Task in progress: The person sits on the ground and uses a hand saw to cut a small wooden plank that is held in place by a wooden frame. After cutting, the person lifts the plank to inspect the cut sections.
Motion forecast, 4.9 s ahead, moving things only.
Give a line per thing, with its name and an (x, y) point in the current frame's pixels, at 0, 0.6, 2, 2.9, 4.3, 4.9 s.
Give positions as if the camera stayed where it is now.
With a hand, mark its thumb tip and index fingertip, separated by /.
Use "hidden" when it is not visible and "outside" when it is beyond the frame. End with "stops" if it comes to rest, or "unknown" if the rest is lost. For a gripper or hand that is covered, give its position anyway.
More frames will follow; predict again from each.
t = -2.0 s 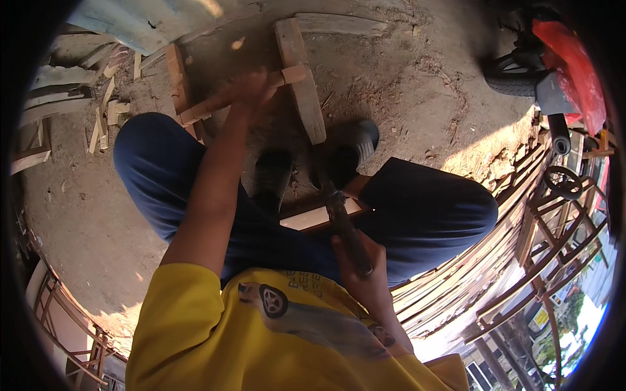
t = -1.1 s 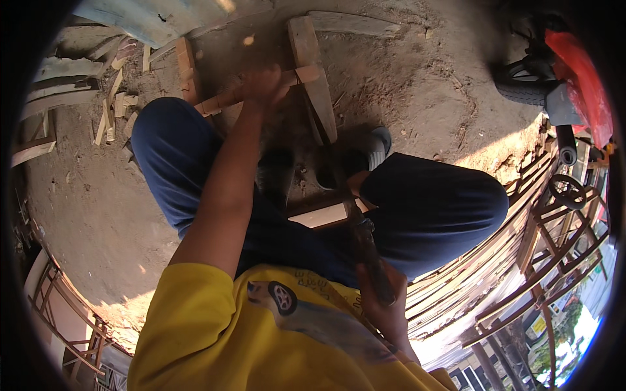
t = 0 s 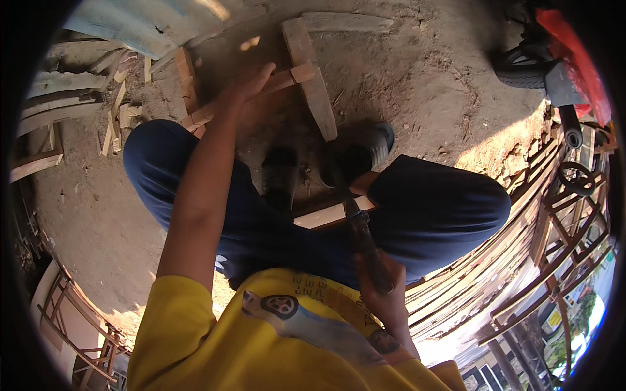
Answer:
hand saw with dark handle: (348, 200) (357, 205) (344, 187) (334, 178) (348, 201) (331, 173)
left hand: (275, 65)/(268, 73) (267, 68)/(261, 78) stops
right hand: (357, 258)/(360, 267) (377, 282)/(382, 286) (355, 242)/(354, 244) (346, 233)/(350, 240) (357, 255)/(360, 260) (347, 235)/(345, 233)

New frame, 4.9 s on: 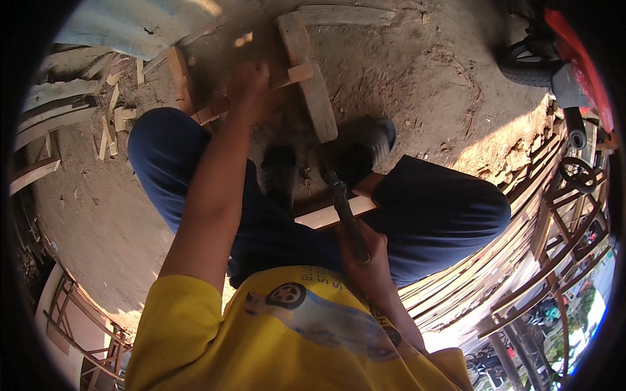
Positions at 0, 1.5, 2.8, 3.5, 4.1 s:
hand saw with dark handle: (332, 178) (336, 193) (333, 177) (341, 204) (329, 180)
right hand: (348, 242)/(346, 240) (348, 252)/(349, 255) (341, 227)/(343, 233) (348, 253)/(352, 259) (339, 235)/(338, 235)

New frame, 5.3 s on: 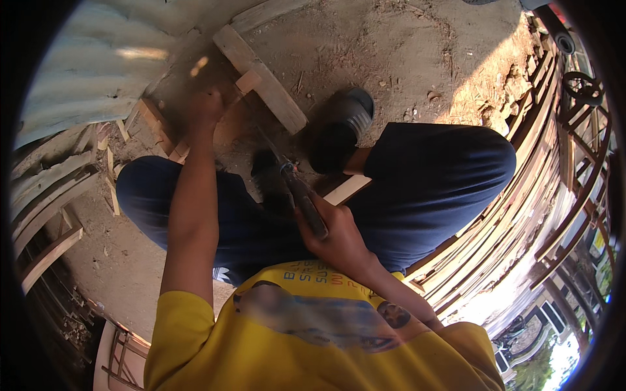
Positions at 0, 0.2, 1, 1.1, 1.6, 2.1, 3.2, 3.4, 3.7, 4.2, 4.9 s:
hand saw with dark handle: (285, 164) (304, 189) (287, 154) (285, 155) (299, 149) (300, 135) (292, 135) (289, 137) (290, 136) (289, 140) (289, 144)
small curved wooden plank with saw cuts: (213, 113) (218, 117) (216, 128) (217, 128) (214, 124) (211, 112) (206, 106) (206, 106) (207, 106) (206, 112) (208, 117)
left hand: (212, 89)/(214, 105) (217, 90)/(214, 102) (216, 88)/(215, 104) (218, 89)/(217, 105) (215, 85)/(215, 100) (203, 73)/(206, 85) (204, 164)/(200, 176) (222, 168)/(213, 170) (223, 110)/(206, 97) (218, 103)/(214, 97) (235, 98)/(223, 91)
right hand: (309, 216)/(312, 217) (321, 235)/(327, 241) (312, 210)/(321, 214) (306, 215)/(315, 218) (328, 198)/(338, 204) (329, 183)/(336, 189) (316, 181)/(322, 183) (314, 181)/(323, 185) (315, 181)/(323, 186) (312, 185)/(321, 191) (309, 188)/(316, 191)

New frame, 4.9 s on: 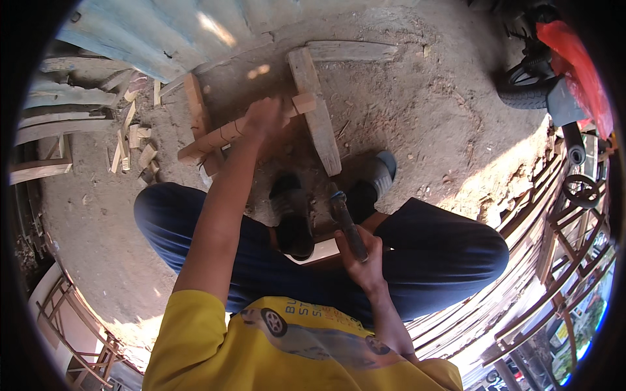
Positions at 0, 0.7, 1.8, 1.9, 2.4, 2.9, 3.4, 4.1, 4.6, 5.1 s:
hand saw with dark handle: (334, 188) (341, 170) (327, 183) (324, 173) (323, 196) (346, 230) (326, 196) (332, 208) (323, 212) (346, 241)
left hand: (285, 119)/(276, 108) (287, 122)/(282, 103) (291, 119)/(284, 112) (291, 120)/(284, 112) (293, 120)/(285, 98) stops
right hand: (339, 233)/(342, 236) (345, 222)/(349, 229) (333, 228)/(337, 234) (332, 223)/(334, 228) (332, 256)/(336, 267) (352, 283)/(354, 286) (334, 252)/(336, 256) (340, 264)/(339, 264) (333, 267)/(335, 274) (352, 292)/(354, 300)

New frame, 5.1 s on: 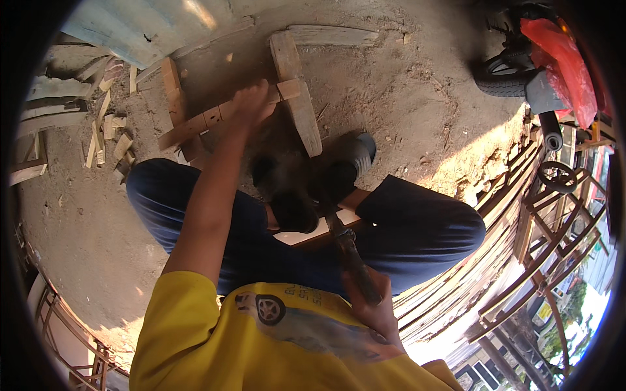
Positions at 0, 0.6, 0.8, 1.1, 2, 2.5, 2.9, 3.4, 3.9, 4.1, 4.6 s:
hand saw with dark handle: (333, 220) (310, 169) (332, 211) (323, 207) (308, 176) (308, 178) (306, 175) (317, 209) (307, 215) (333, 221) (320, 201)
left hand: (268, 108)/(259, 85) (268, 111)/(258, 86) (266, 113)/(258, 86) (263, 112)/(257, 88) (257, 84)/(247, 88) (258, 86)/(249, 96) (260, 85)/(252, 96) (259, 84)/(250, 94) (259, 82)/(250, 94) (260, 80)/(252, 89) (259, 83)/(252, 96)
right hand: (343, 271)/(346, 278) (323, 227)/(326, 234) (336, 253)/(338, 260) (332, 254)/(334, 261) (313, 223)/(313, 226) (319, 239)/(318, 243) (315, 233)/(316, 237) (324, 255)/(325, 259) (326, 268)/(329, 273) (341, 273)/(342, 276) (327, 247)/(326, 247)

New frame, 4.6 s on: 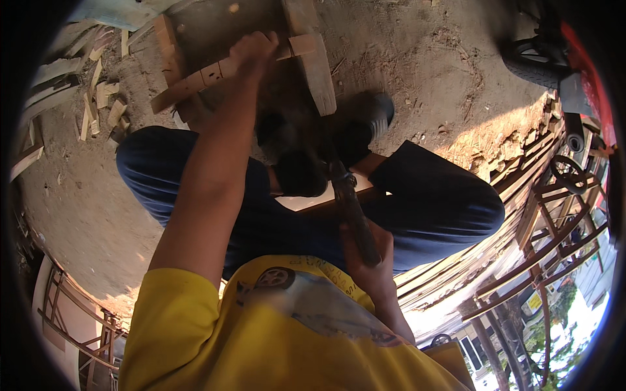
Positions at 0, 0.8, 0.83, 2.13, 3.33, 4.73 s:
hand saw with dark handle: (335, 168) (318, 135) (324, 133) (333, 164) (312, 113) (315, 119)
right hand: (340, 221)/(338, 220) (327, 197)/(329, 208) (330, 204)/(331, 214) (332, 216)/(335, 217) (314, 173)/(314, 175) (318, 179)/(322, 189)

